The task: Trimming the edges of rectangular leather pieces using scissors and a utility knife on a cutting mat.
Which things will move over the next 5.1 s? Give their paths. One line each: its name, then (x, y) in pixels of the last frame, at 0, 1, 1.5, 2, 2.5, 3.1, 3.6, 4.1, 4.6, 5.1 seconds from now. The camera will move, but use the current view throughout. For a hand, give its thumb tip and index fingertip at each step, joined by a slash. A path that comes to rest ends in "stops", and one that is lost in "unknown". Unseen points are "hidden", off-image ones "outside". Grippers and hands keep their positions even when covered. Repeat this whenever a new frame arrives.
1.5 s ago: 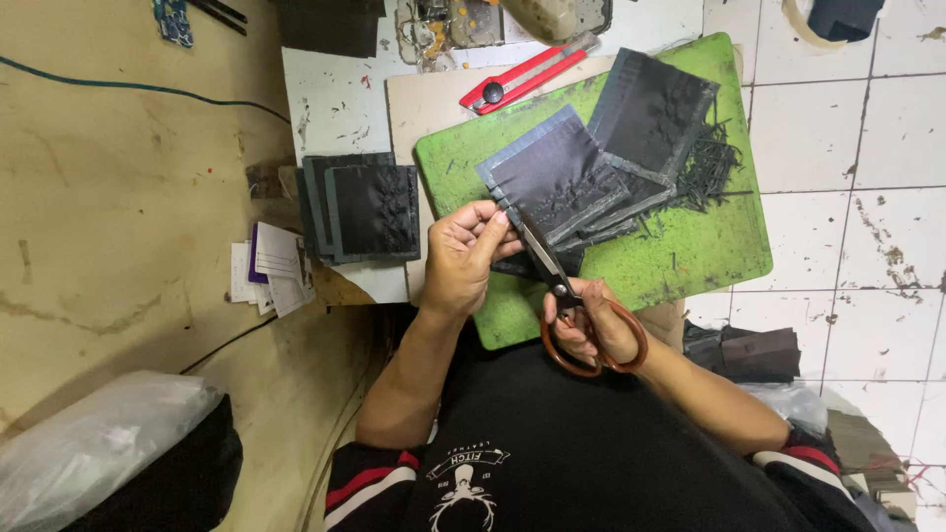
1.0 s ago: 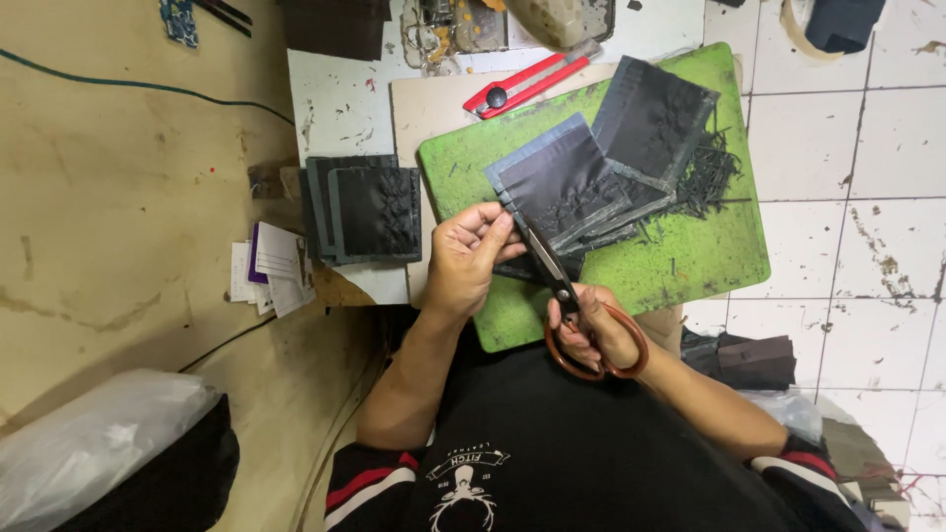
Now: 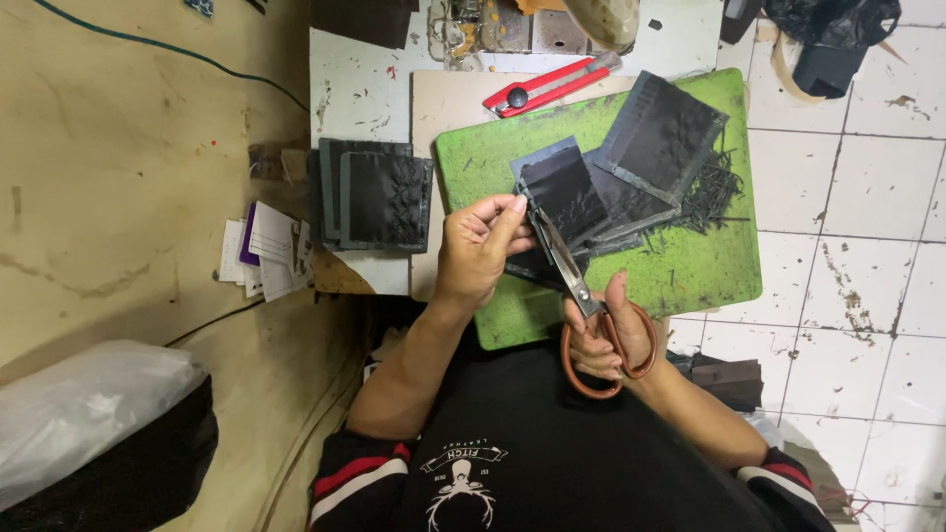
black rectangular leather piece: (562, 195) (563, 194) (568, 190) (577, 192) (587, 189) (576, 187) stops
right hand: (621, 274)/(577, 328) (620, 273)/(571, 324) (613, 273)/(560, 319) (611, 277)/(557, 321) (603, 288)/(546, 315) (625, 281)/(565, 330) (621, 285)/(560, 325) (595, 293)/(549, 323) (602, 290)/(552, 323) (589, 290)/(555, 322)

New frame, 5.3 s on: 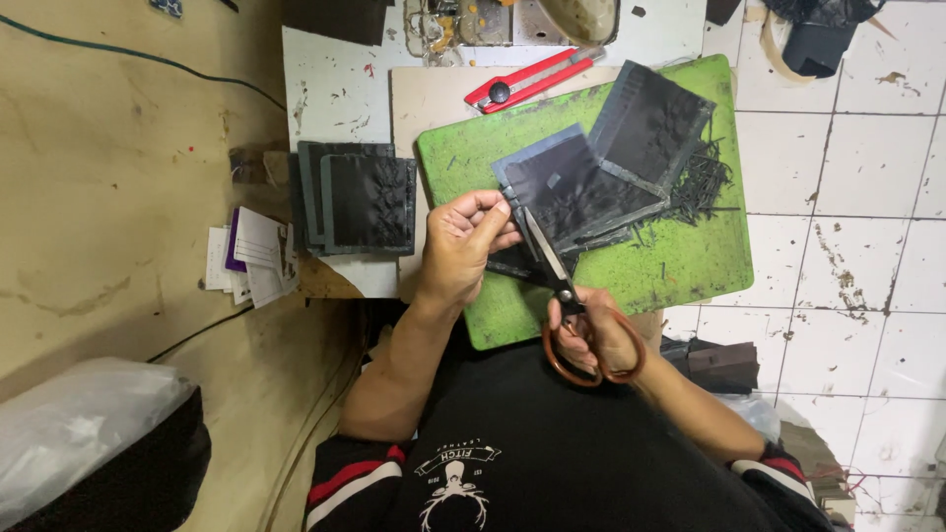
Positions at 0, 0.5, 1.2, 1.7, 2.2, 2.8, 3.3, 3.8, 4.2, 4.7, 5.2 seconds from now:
scissors with brown handles: (568, 299) (573, 230) (579, 219) (565, 219) (569, 215) (566, 210) (568, 309) (561, 302) (561, 306) (563, 306) (568, 302)
left hand: (505, 205)/(510, 201) (519, 225)/(525, 219) (525, 221)/(528, 216) (529, 221)/(530, 217) (523, 214)/(530, 208) (516, 198)/(525, 193) (486, 191)/(497, 191) (500, 192)/(511, 196) stops
right hand: (597, 286)/(548, 320) (529, 239)/(547, 215) (546, 218)/(556, 199) (544, 214)/(552, 206) (534, 214)/(551, 203) (538, 202)/(551, 191) (607, 298)/(550, 329) (595, 293)/(540, 322) (595, 296)/(541, 326) (602, 293)/(547, 327) (607, 283)/(549, 323)

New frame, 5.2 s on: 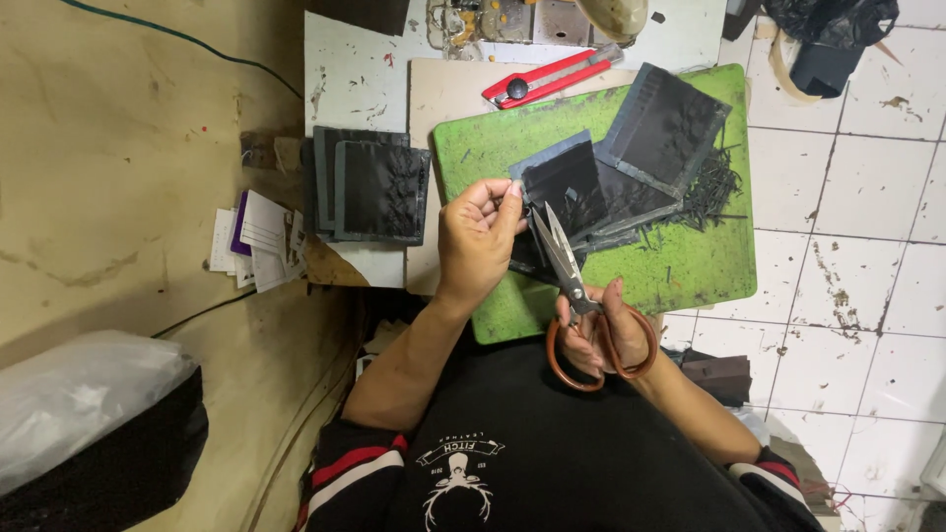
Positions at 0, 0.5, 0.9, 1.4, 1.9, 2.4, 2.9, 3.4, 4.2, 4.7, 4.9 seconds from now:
scissors with brown handles: (578, 299) (572, 296) (571, 289) (572, 288) (572, 289) (573, 288) (574, 285) (609, 267) (694, 224) (768, 194) (772, 204)
black rectangular leather piece: (560, 189) (588, 188) (600, 187) (600, 185) (604, 191) (603, 192) (608, 196) (583, 193) (605, 220) (676, 195) (678, 205)
left hand: (515, 191)/(521, 190) (519, 190)/(529, 189) (528, 192)/(537, 195) (532, 190)/(541, 195) (532, 193)/(540, 198) (530, 190)/(540, 193) (532, 193)/(540, 196) (513, 182)/(527, 183) (541, 213)/(546, 189) (597, 242)/(610, 222) (595, 253)/(608, 237)
right hand: (618, 281)/(557, 319) (609, 287)/(551, 312) (597, 287)/(548, 306) (594, 288)/(546, 307) (588, 289)/(548, 312) (592, 285)/(549, 309) (588, 280)/(550, 306) (643, 257)/(580, 285) (649, 220)/(662, 207) (722, 191)/(745, 181) (737, 201)/(757, 190)

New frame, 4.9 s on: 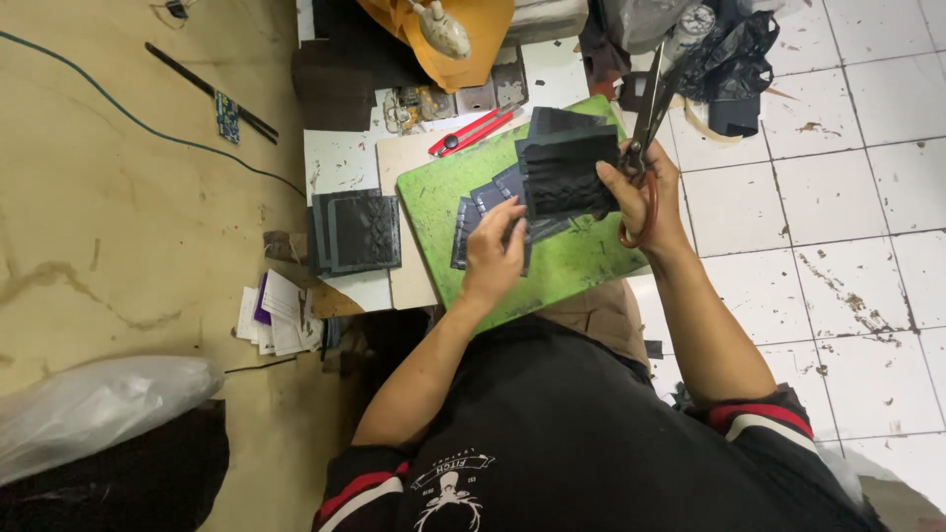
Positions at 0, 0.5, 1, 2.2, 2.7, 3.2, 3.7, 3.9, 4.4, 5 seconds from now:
scissors with brown handles: (636, 157) (588, 165) (590, 166) (635, 176) (640, 173) (649, 168) (626, 143) (628, 138) (588, 136) (575, 137)
black rectangular leather piece: (571, 174) (537, 178) (367, 215) (364, 225) stops
black rectangular leather piece: (568, 121) (568, 121) (568, 121) (568, 121) (562, 130) (566, 111) (569, 168) (569, 184) (536, 185) (525, 188)
left hand: (520, 221)/(526, 208) (493, 188)/(495, 182) (355, 245)/(337, 244) (448, 201)/(452, 201) (543, 150)/(520, 131) (551, 129)/(542, 119) (542, 154)/(537, 147) (510, 157)/(520, 155) (496, 227)/(494, 215) (485, 226)/(487, 220)
right hand: (610, 161)/(623, 152) (544, 195)/(562, 158) (562, 184)/(571, 168) (594, 185)/(607, 171) (603, 177)/(615, 162) (610, 171)/(622, 158) (588, 154)/(620, 135) (591, 157)/(610, 142) (557, 149)/(576, 137) (543, 151)/(562, 138)

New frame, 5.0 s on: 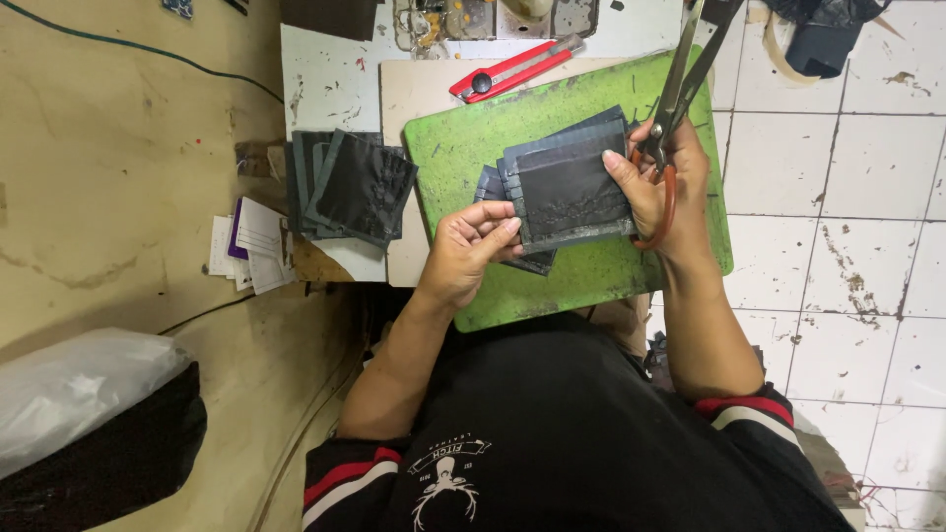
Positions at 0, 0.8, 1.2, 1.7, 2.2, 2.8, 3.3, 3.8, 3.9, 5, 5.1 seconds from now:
scissors with brown handles: (658, 139) (567, 206) (562, 215) (566, 211) (570, 212) (598, 198) (592, 207) (600, 203) (605, 201) (583, 214) (580, 211)
black rectangular leather piece: (573, 189) (547, 165) (550, 165) (563, 169) (568, 167) (574, 162) stops
left hand: (513, 225)/(516, 211) (520, 227)/(524, 205) (530, 223)/(531, 205) (528, 217)/(532, 203) (534, 212)/(539, 201) (541, 209)/(542, 197) (550, 209)/(556, 197) stops
right hand: (609, 148)/(639, 133) (526, 214)/(546, 194) (532, 216)/(539, 202) (545, 212)/(552, 198) (546, 210)/(556, 197) (557, 204)/(576, 190) (557, 211)/(580, 196) (562, 204)/(579, 190) (562, 203)/(583, 189) (559, 207)/(566, 196) (559, 205)/(567, 195)

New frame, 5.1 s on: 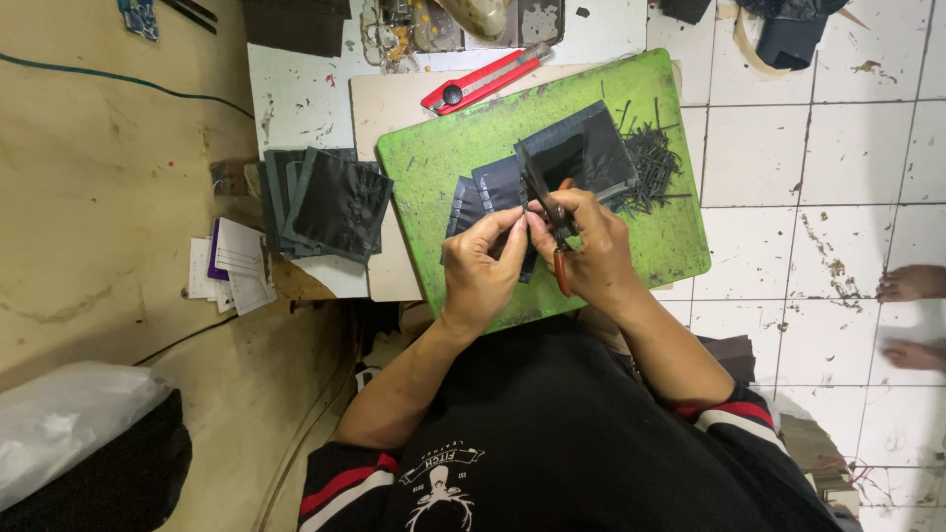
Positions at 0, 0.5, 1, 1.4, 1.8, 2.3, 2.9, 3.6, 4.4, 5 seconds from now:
scissors with brown handles: (556, 219) (556, 222) (555, 219) (566, 214) (565, 212) (562, 220) (580, 207) (561, 216) (571, 208) (587, 203)
right hand: (534, 214)/(542, 203) (533, 215)/(543, 206) (536, 212)/(542, 203) (535, 210)/(546, 200) (535, 211)/(551, 200) (536, 215)/(546, 204) (543, 207)/(563, 194) (523, 220)/(552, 203) (537, 201)/(556, 189) (547, 203)/(568, 189)

